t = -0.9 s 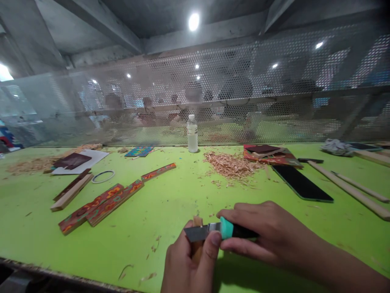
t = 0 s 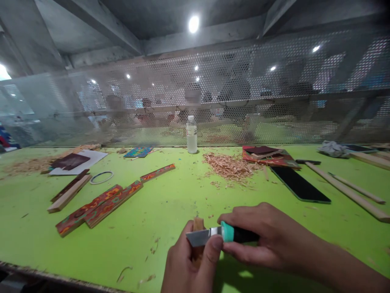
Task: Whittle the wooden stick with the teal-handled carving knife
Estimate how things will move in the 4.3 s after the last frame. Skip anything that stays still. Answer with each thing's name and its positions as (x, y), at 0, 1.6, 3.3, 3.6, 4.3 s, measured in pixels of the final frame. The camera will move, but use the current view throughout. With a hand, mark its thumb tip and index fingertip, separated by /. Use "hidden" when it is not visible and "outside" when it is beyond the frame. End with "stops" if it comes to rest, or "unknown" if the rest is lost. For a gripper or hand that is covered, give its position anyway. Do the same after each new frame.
teal and black carving knife: (229, 232) (229, 242) (230, 219) (225, 237) (222, 233)
light wooden whittling stick: (197, 251) (199, 265) (198, 248) (199, 258) (196, 253)
left hand: (217, 230)/(211, 244) (229, 249)/(214, 262) (219, 234)/(219, 255) (230, 237)/(214, 262) (218, 227)/(218, 255)
right hand: (224, 244)/(228, 239) (237, 250)/(240, 246) (229, 223)/(236, 229) (234, 241)/(234, 243) (223, 228)/(224, 239)

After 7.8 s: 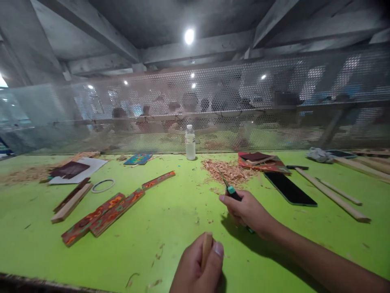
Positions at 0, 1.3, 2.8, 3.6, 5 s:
teal and black carving knife: (232, 192) (223, 203) (240, 221) (230, 210) (233, 206)
light wooden whittling stick: hidden (208, 241) (206, 221) (200, 225) hidden
right hand: (216, 197)/(231, 207) (212, 210)/(224, 215) (237, 224)/(241, 226) (219, 213)/(220, 216) (228, 201)/(234, 221)

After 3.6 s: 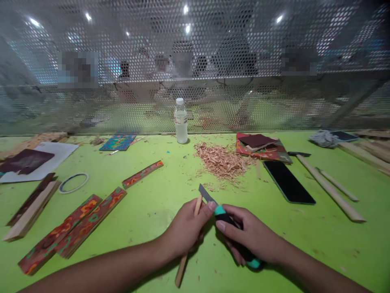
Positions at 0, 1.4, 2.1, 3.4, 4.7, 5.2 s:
teal and black carving knife: (224, 217) (229, 215) (233, 224) (231, 212) (231, 214) (232, 218)
light wooden whittling stick: (190, 242) hidden (195, 238) (193, 233) stops
right hand: (213, 226)/(212, 221) (223, 212)/(228, 230) (229, 228)/(233, 244) (221, 216)/(225, 226) (222, 218)/(226, 229) (225, 222)/(232, 238)

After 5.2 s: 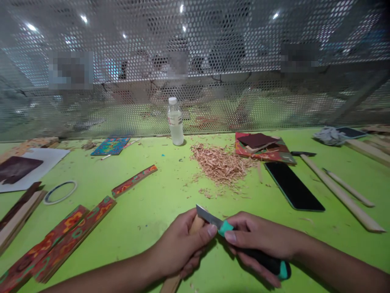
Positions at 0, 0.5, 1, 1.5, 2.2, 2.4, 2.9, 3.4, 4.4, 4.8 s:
teal and black carving knife: (231, 232) (229, 233) (229, 219) (230, 230) (227, 217) (230, 228) (229, 217) (230, 233) (228, 233) (227, 226)
left hand: (217, 226)/(209, 229) (218, 223)/(208, 232) (212, 215)/(209, 226) (217, 223)/(214, 226) (216, 216)/(209, 229) (219, 223)/(209, 232) (215, 217)/(206, 232) (223, 235)/(212, 241) (216, 227)/(211, 234) (220, 224)/(213, 238)
right hand: (222, 237)/(232, 254) (217, 244)/(225, 253) (218, 219)/(225, 234) (220, 232)/(231, 251) (216, 215)/(225, 232) (218, 234)/(228, 247) (214, 220)/(220, 233) (219, 247)/(228, 253) (215, 245)/(220, 251) (212, 236)/(215, 239)

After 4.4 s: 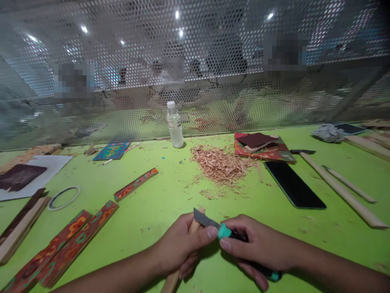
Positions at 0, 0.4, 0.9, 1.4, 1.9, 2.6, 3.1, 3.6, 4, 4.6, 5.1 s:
teal and black carving knife: (229, 234) (229, 226) (229, 232) (227, 221) (228, 232) (227, 223) (228, 235) (228, 235) (228, 219) (230, 232) (227, 218)
left hand: (217, 227)/(212, 235) (221, 225)/(215, 238) (218, 231)/(214, 240) (218, 224)/(212, 238) (226, 241)/(220, 249) (215, 223)/(209, 234) (225, 247)/(216, 249) (223, 232)/(212, 256) (218, 221)/(206, 254) (227, 234)/(217, 249) (219, 217)/(215, 237)
right hand: (216, 246)/(223, 251) (214, 237)/(217, 240) (217, 244)/(224, 252) (215, 230)/(217, 236) (214, 245)/(220, 253) (216, 231)/(218, 239) (213, 250)/(222, 255) (216, 244)/(214, 252) (213, 232)/(217, 238) (220, 239)/(232, 258) (214, 220)/(220, 238)

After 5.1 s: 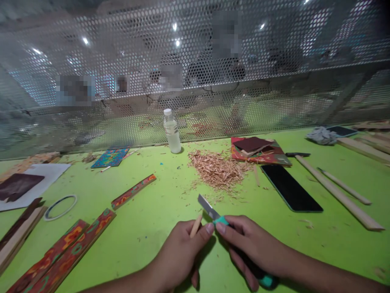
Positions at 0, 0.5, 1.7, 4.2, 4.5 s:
teal and black carving knife: (225, 224) (228, 241) (225, 233) hidden hidden
light wooden whittling stick: (186, 252) (188, 255) (191, 239) (190, 229) (190, 230)
left hand: (217, 223)/(213, 244) (218, 229)/(216, 237) (216, 231)/(218, 235) (201, 212)/(214, 238) (208, 231)/(207, 232)
right hand: (211, 227)/(218, 245) (219, 243)/(239, 262) (208, 239)/(222, 253) unknown

